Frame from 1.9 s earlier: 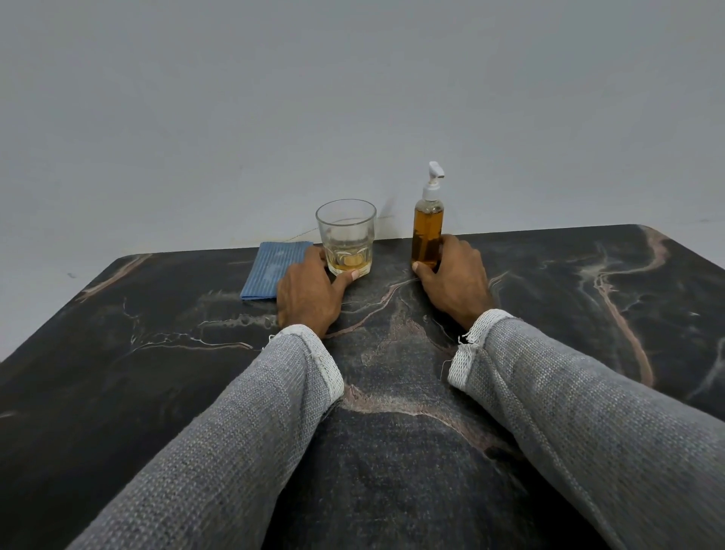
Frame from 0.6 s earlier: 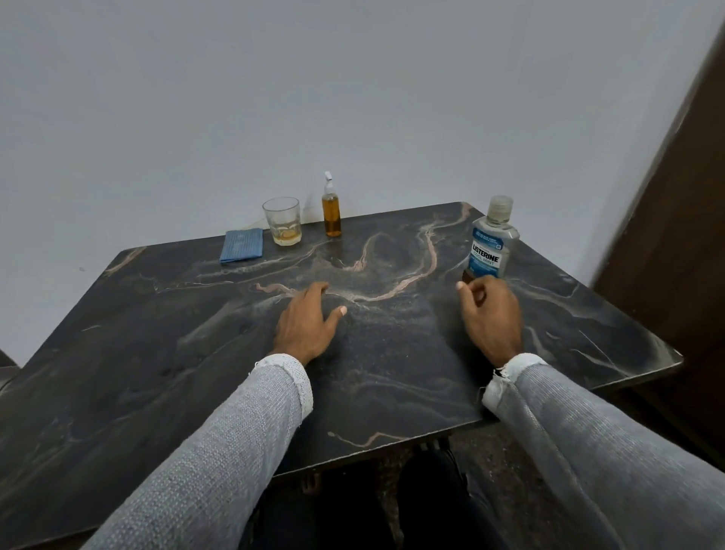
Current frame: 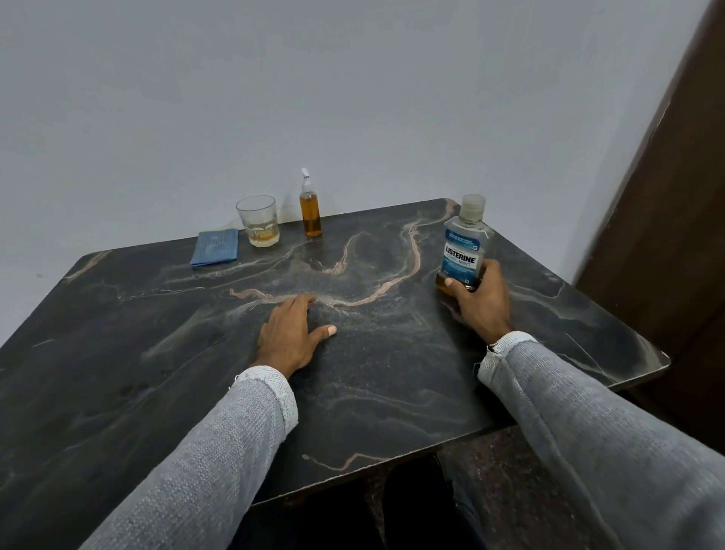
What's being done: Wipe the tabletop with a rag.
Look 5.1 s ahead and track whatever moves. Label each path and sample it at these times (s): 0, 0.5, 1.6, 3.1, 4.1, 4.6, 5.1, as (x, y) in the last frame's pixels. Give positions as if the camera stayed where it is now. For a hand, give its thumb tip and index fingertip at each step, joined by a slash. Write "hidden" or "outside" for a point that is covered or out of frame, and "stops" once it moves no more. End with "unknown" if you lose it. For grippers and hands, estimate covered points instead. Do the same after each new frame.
Listerine mouthwash bottle: (463, 248) (432, 254) (365, 201) (361, 190) stops
left hand: (335, 325)/(312, 295) (334, 323)/(319, 303) (321, 275)/(305, 253) (320, 277)/(308, 248) (233, 296)/(217, 292) (229, 304)/(213, 290) (233, 303)/(217, 284)
right hand: (446, 280)/(471, 263) (422, 282)/(441, 261) (362, 225)/(371, 208) (364, 212)/(381, 191) (278, 260)/(285, 250) (217, 264)/(220, 246) (225, 258)/(220, 245)

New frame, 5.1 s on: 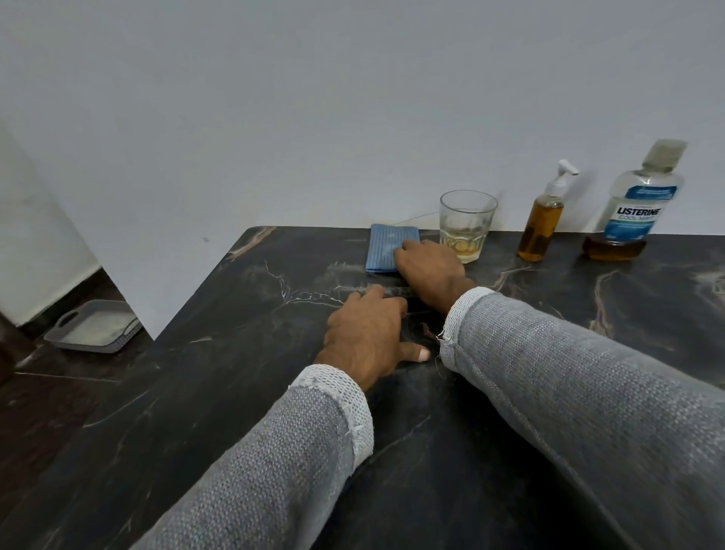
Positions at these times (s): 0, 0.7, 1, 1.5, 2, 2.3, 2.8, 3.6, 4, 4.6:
folded blue rag: (392, 248) (406, 257) (484, 302) (603, 442) (539, 383) (499, 381) (586, 388) (425, 482) (414, 363) (577, 365)
left hand: (430, 353)/(403, 312) (432, 354)/(410, 310) (440, 362)/(429, 337) (493, 443)/(480, 380) (488, 441)/(466, 374) (476, 437)/(464, 358) (413, 415)/(414, 342) (382, 335)/(391, 302) (378, 347)/(386, 307) (435, 398)/(426, 335)
right hand: (409, 271)/(403, 251) (423, 259)/(423, 248) (533, 303)/(528, 290) (713, 532)/(691, 508) (532, 398)/(526, 347) (487, 397)/(476, 347) (580, 402)/(577, 364) (415, 526)/(377, 449) (396, 376)/(384, 337) (564, 364)/(553, 327)

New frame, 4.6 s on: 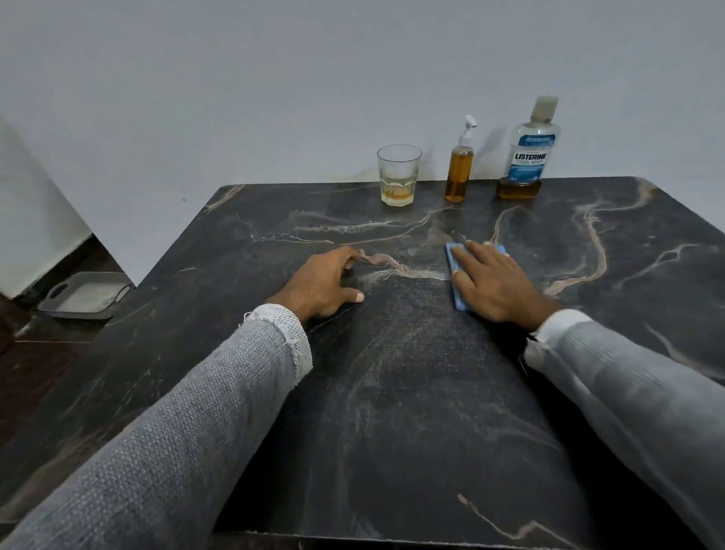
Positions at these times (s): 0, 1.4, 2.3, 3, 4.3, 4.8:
folded blue rag: (477, 274) (491, 321) (477, 277) (413, 237) (406, 275) (377, 317)
left hand: (361, 294)/(358, 253) (367, 299)/(370, 266) (369, 298)/(373, 265) (370, 298)/(366, 264) (341, 280)/(344, 249) (323, 271)/(335, 247)
right hand: (457, 268)/(457, 246) (471, 314)/(463, 283) (457, 269)/(457, 247) (391, 234)/(392, 215) (384, 273)/(381, 249) (348, 320)/(348, 283)

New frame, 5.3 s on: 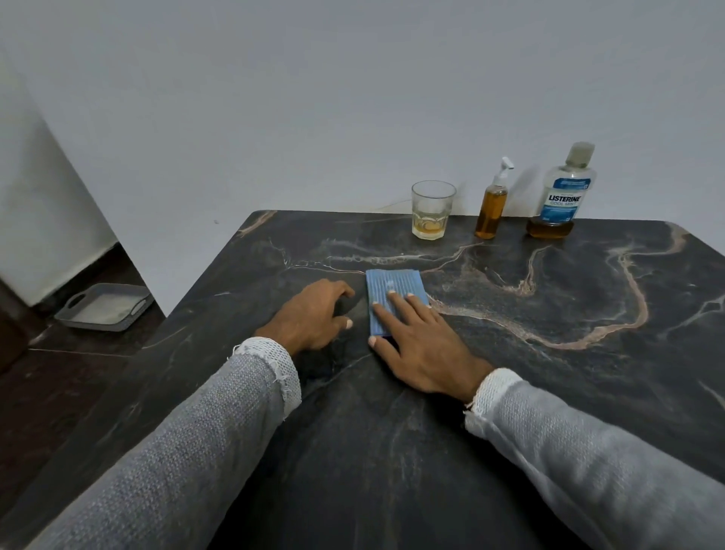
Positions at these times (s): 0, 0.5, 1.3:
folded blue rag: (398, 301) (384, 249) (379, 229)
left hand: (352, 320)/(350, 289) (359, 299)/(351, 271) (362, 296)/(358, 263)
right hand: (372, 334)/(377, 298) (362, 267)/(366, 248) (359, 242)/(364, 224)

